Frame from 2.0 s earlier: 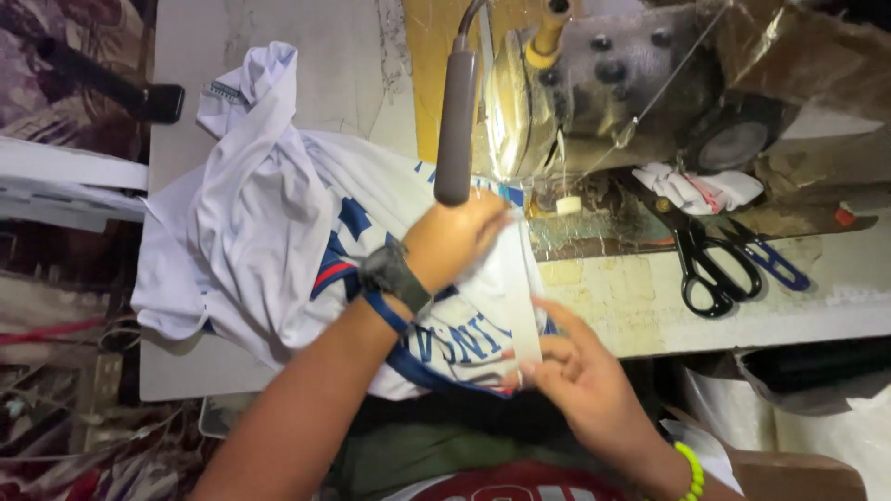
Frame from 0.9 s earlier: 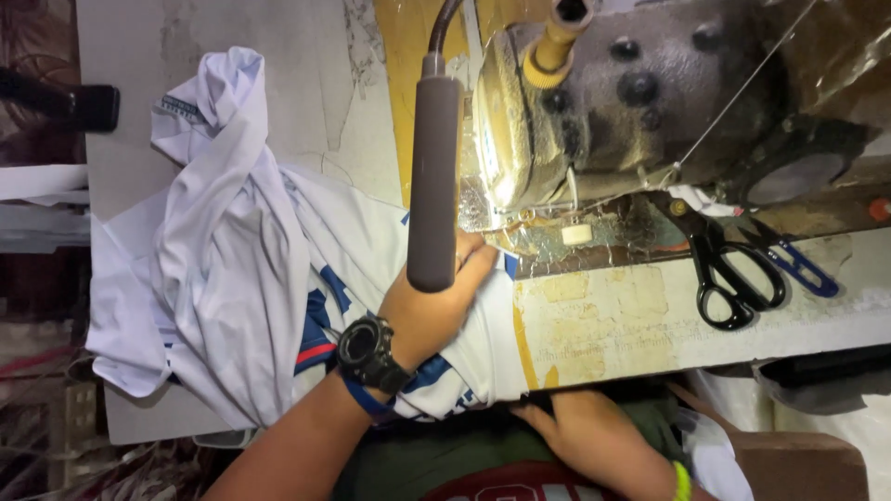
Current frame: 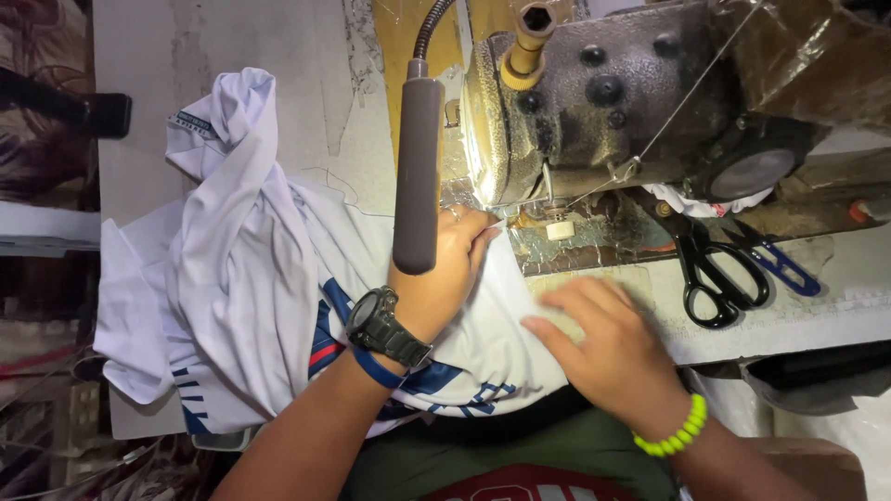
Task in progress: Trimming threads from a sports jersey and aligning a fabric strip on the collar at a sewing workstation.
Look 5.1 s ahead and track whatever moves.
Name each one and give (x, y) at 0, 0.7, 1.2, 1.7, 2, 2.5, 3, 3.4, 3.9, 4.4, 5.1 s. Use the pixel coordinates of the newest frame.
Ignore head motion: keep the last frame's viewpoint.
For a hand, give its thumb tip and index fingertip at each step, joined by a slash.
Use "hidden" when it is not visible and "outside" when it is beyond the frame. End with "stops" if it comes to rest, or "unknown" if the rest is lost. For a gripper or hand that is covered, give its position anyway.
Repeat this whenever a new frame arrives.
white and blue sports jersey: (299, 285) (298, 283) (299, 279) (297, 278) (293, 268) (292, 277) (295, 283) (293, 289) (297, 293) (305, 286) (307, 279)
white fabric strip: (518, 299) (507, 284) (509, 283) (510, 296) (514, 299) (518, 299) (520, 301) (516, 300) (508, 301) stops
left hand: (491, 226)/(490, 229) (498, 223)/(495, 226) (489, 271)/(495, 245) (494, 270)/(488, 229) (499, 258)/(485, 219) (495, 260)/(493, 246) (494, 263)/(493, 236) (499, 261)/(493, 223) (534, 369)/(500, 361) (512, 356)/(504, 368) (542, 414)/(536, 393)
right hand: (529, 325)/(541, 302) (514, 318)/(507, 315) (504, 300)/(499, 257) (507, 279)/(498, 234) (508, 277)/(500, 231) (818, 227)/(819, 218) (829, 244)/(847, 214) (599, 351)/(597, 302) (539, 399)/(530, 371) (553, 406)/(541, 388) (542, 377)/(520, 359)

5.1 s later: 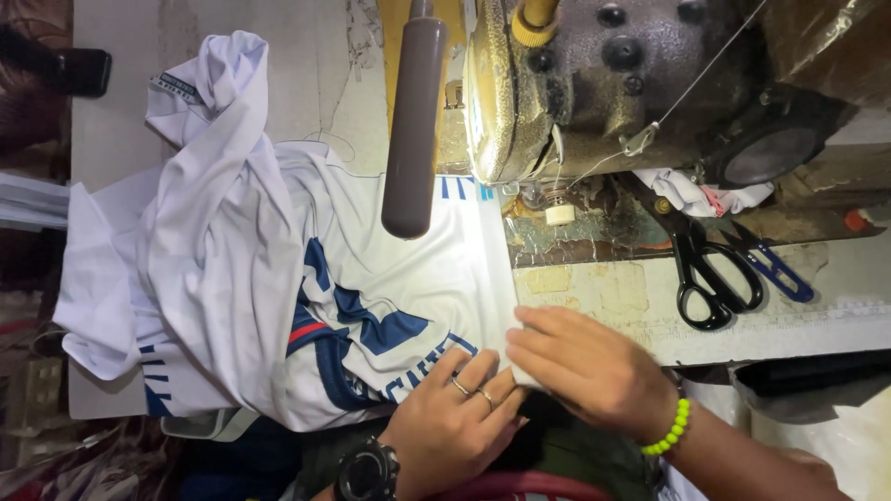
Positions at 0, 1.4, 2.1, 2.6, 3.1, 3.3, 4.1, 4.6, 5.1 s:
white and blue sports jersey: (285, 250) (276, 243) (283, 211) (280, 207) (269, 233) (274, 239) (276, 233) (277, 232) (284, 229)
white fabric strip: (498, 285) (494, 283) (494, 274) (496, 283) (531, 327) (525, 327) (468, 353) (530, 287) (493, 281)
left hand: (527, 409)/(522, 387) (491, 305)/(483, 269) (458, 220)/(468, 212) (457, 185)/(468, 138) (438, 335)/(443, 322) (459, 400)/(457, 384) (483, 419)/(450, 440) (521, 331)/(507, 251) (525, 401)/(497, 381)
right hand: (529, 370)/(508, 351) (521, 371)/(506, 352) (511, 281)/(492, 274) (508, 247)/(474, 229) (564, 372)/(509, 352) (523, 406)/(493, 373) (541, 370)/(527, 366) (563, 290)/(530, 293) (514, 355)/(493, 323)

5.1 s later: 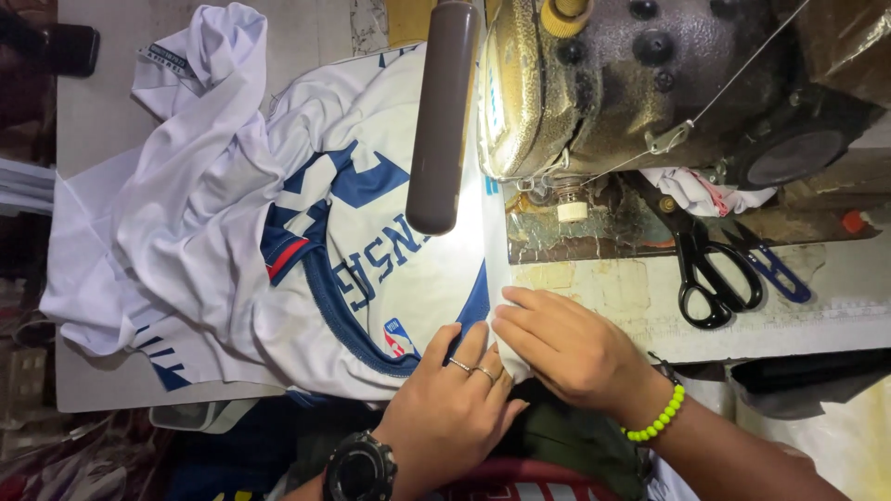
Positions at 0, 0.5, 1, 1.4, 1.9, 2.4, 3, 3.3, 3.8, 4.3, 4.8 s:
white and blue sports jersey: (285, 223) (276, 227) (274, 225) (279, 214) (273, 204) (272, 199) (273, 206) (272, 208) (269, 207) (263, 197) (268, 196)
white fabric strip: (498, 278) (491, 281) (490, 282) (487, 258) (483, 268) (548, 269) (495, 279) (492, 281) (486, 280) (510, 269) (520, 271)
left hand: (528, 398)/(500, 378) (500, 314)/(486, 310) (489, 308)/(484, 270) (484, 278)/(477, 260) (464, 241)/(466, 238) (497, 306)/(510, 266) (481, 264)/(475, 243) (480, 270)/(492, 235) (479, 268)/(475, 226) (488, 239)/(477, 197) (474, 270)/(498, 242)
right hand: (520, 353)/(497, 321) (521, 348)/(501, 330) (514, 345)/(497, 326) (511, 326)/(497, 305) (506, 270)/(489, 251) (540, 258)/(537, 246) (511, 313)/(491, 296) (510, 314)/(491, 297) (504, 303)/(494, 294) (521, 243)/(505, 235) (533, 233)/(511, 230)

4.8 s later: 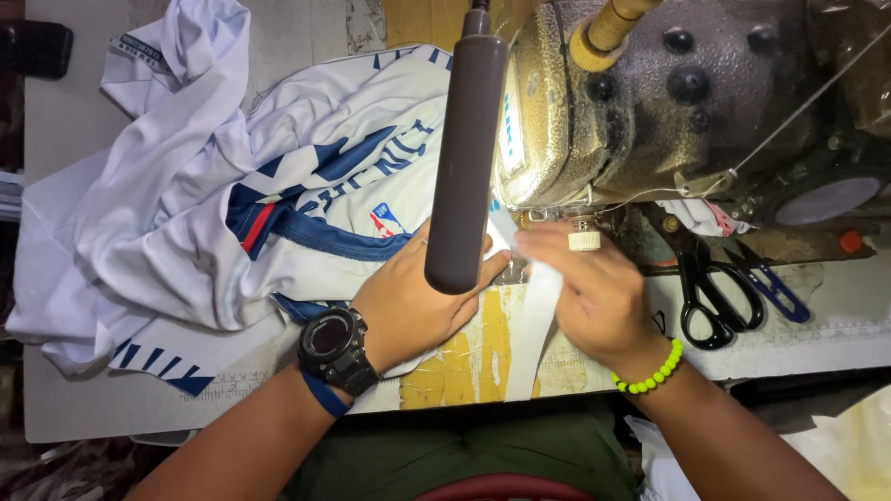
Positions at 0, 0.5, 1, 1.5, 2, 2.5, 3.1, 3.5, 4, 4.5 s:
white and blue sports jersey: (258, 209) (257, 208) (257, 211) (248, 197) (232, 195) (222, 202) (228, 206) (228, 205) (227, 244) (239, 252)
white fabric strip: (537, 309) (510, 309) (503, 311) (496, 308) stops
left hand: (474, 287)/(499, 258) (481, 288)/(486, 252) (499, 295)/(486, 239) (496, 240)/(472, 226) (497, 219)/(479, 207) (407, 264)/(384, 234) (411, 279)/(404, 289) (413, 280)/(400, 294) (391, 177)/(383, 129) (359, 145)/(322, 144)
right hand: (540, 254)/(517, 250) (528, 284)/(496, 277) (518, 295)/(504, 273) (623, 281)/(611, 265) unknown

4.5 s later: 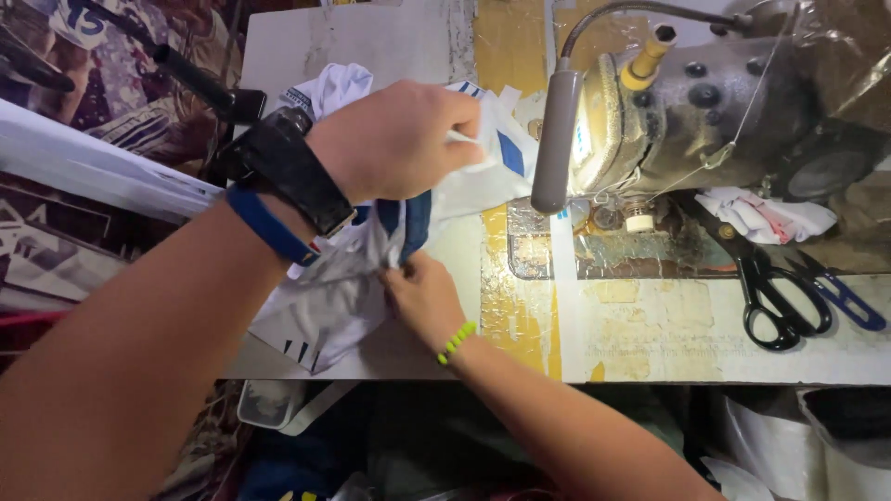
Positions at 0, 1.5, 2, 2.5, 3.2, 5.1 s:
white fabric strip: (567, 289) (567, 289) (589, 274) (600, 267) (596, 265) (573, 288)
left hand: (472, 150)/(446, 150) (555, 276)/(554, 267) (563, 282)/(565, 247) (567, 268)/(568, 228) (578, 245)/(566, 218) (553, 254)/(564, 233)
right hand: (383, 271)/(389, 281) (573, 289)/(589, 273) (600, 253)/(593, 239) (618, 221)/(599, 215) (607, 229)/(591, 225) outside

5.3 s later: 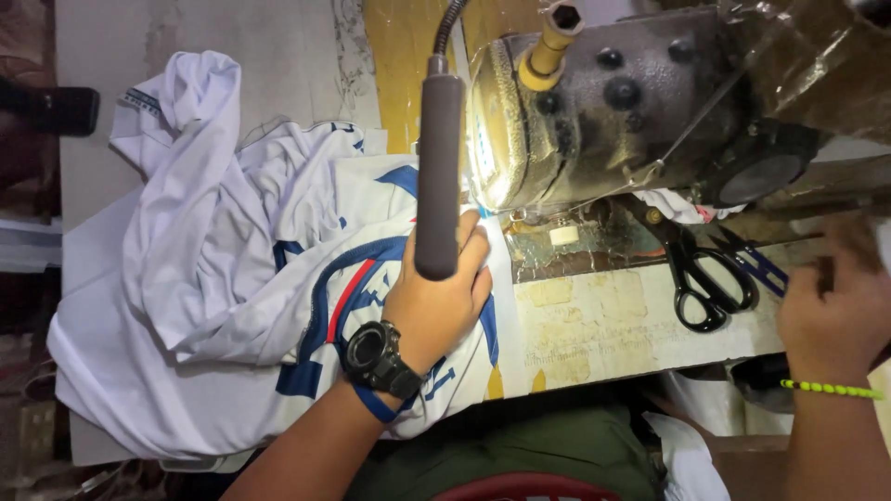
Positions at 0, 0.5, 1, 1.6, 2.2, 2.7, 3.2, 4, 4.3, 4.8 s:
white and blue sports jersey: (276, 278) (271, 275) (288, 315) (284, 293) (280, 292) (278, 290) (274, 285) (274, 267) (286, 276) (283, 273)
white fabric strip: (505, 299) (510, 318) (534, 324) (522, 352) (551, 311) (502, 299) (498, 292) (504, 308) (523, 296) (498, 291)
left hand: (479, 261)/(487, 238) (484, 307)/(472, 243) (482, 351)/(488, 290) (537, 412)/(522, 406) (496, 376)/(512, 335) (503, 331)/(491, 313) (483, 299)/(477, 291) (488, 248)/(495, 206) (504, 377)/(518, 332) (502, 365)/(482, 362)
right hand: (824, 271)/(834, 219) (513, 387)/(502, 377) (538, 455)/(524, 431) outside (562, 327)/(544, 302) (523, 360)/(503, 338) (520, 357)/(502, 335) (499, 282)/(487, 261) (527, 313)/(520, 291) (523, 334)/(496, 321)

